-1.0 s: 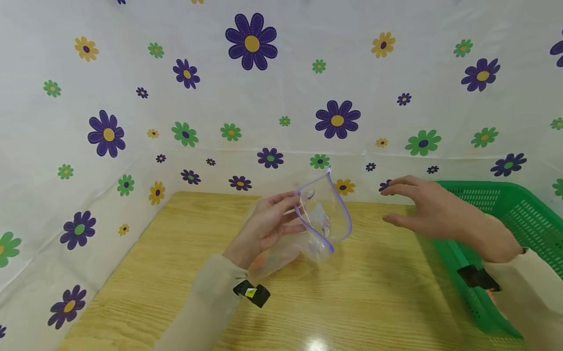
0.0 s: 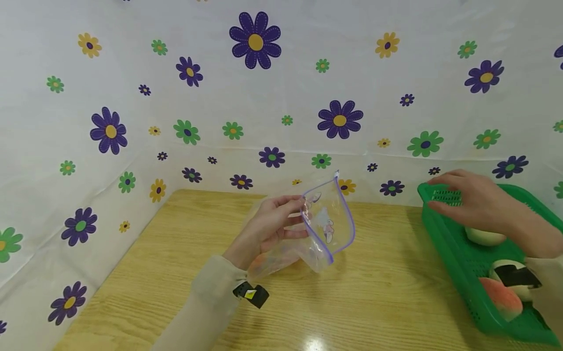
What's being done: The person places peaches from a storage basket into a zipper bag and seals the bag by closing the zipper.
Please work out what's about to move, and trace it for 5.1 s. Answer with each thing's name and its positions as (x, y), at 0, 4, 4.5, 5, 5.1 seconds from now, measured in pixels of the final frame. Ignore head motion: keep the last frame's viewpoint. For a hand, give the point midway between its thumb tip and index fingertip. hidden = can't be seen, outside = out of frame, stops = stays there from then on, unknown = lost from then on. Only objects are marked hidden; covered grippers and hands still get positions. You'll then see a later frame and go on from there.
pale peach with red blush: (486, 235) hidden hidden (481, 222) (480, 221)

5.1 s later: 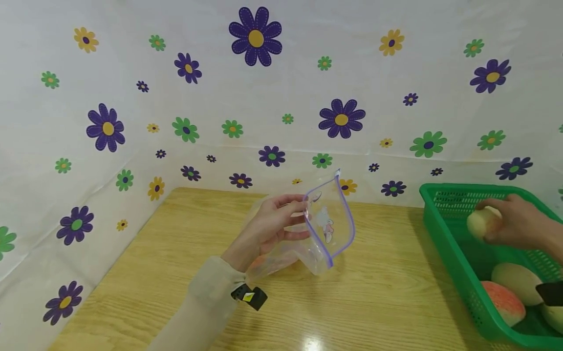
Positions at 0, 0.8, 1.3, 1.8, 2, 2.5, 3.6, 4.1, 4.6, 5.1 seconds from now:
pale peach with red blush: (483, 223) (463, 213) (445, 209) (418, 211) (408, 213) (385, 218) (345, 217) (338, 224) (337, 229) (301, 230)
left hand: (297, 199) (296, 193) (298, 186) (299, 194) (301, 197) (305, 200) (308, 204) (301, 198) (300, 198) (296, 192)
right hand: (463, 221) (441, 211) (423, 209) (396, 210) (386, 213) (363, 219) (328, 219) (325, 223) stops

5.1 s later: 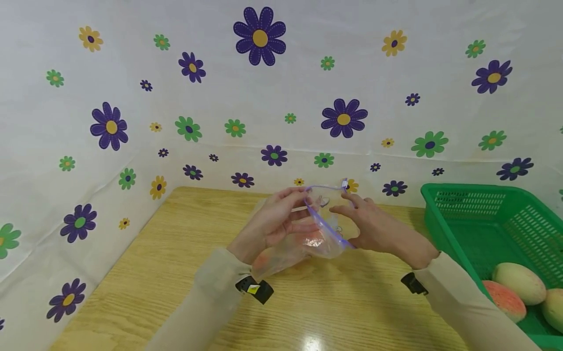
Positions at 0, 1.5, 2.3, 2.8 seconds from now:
right hand: (326, 225) (364, 222) (412, 221) (434, 229)

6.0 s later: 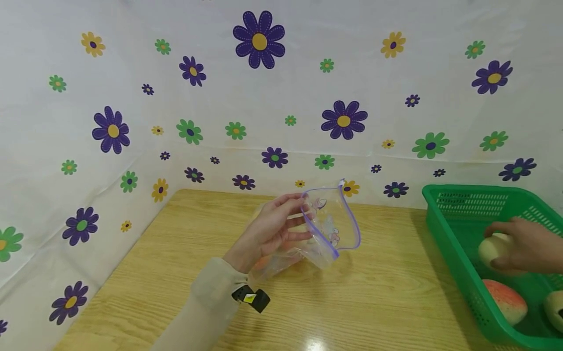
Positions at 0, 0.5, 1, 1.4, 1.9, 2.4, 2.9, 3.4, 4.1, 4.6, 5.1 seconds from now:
pale peach with pink speckled side: (498, 252) (494, 239) (486, 231) (475, 226) (456, 224) (429, 223) (397, 220) (361, 225) (335, 239) (329, 240) (321, 236)
left hand: (294, 196) (293, 196) (294, 196) (294, 196) (294, 196) (294, 196) (296, 199) (297, 200) (295, 200) (292, 191) (287, 184)
right hand: (468, 248) (466, 235) (457, 227) (446, 224) (426, 224) (403, 225) (373, 221) (342, 227) (322, 239) (322, 238) (320, 231)

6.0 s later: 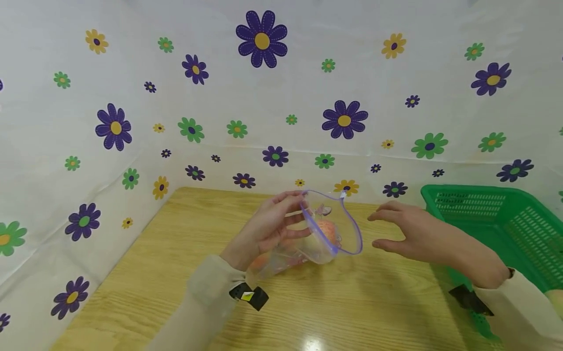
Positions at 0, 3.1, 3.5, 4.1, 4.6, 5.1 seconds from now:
red and yellow peach: hidden (488, 272) (484, 253) (484, 236) (458, 234) (434, 235)
left hand: (294, 194) (300, 207) stops
right hand: (355, 231) (456, 266) (456, 250) (454, 233) (430, 235) (406, 237)

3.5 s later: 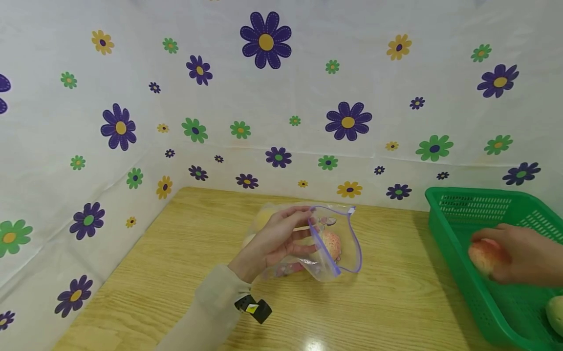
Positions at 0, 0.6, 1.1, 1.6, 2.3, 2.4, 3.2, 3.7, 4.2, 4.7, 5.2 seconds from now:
clear zipper bag with purple zip: (308, 244) (308, 244) (308, 244) (308, 244) (306, 245) (306, 245) (306, 245) (305, 246) (303, 244) (299, 242) (297, 243)
red and yellow peach: (489, 257) (490, 240) (463, 238) (438, 238) (405, 246) (401, 246) (369, 248) (354, 247) (339, 237) (321, 226) (290, 241)
right hand: (460, 254) (458, 236) (434, 238) (410, 239) (379, 247) (375, 247) (347, 247) (334, 247) (321, 237) (307, 224) (302, 221)

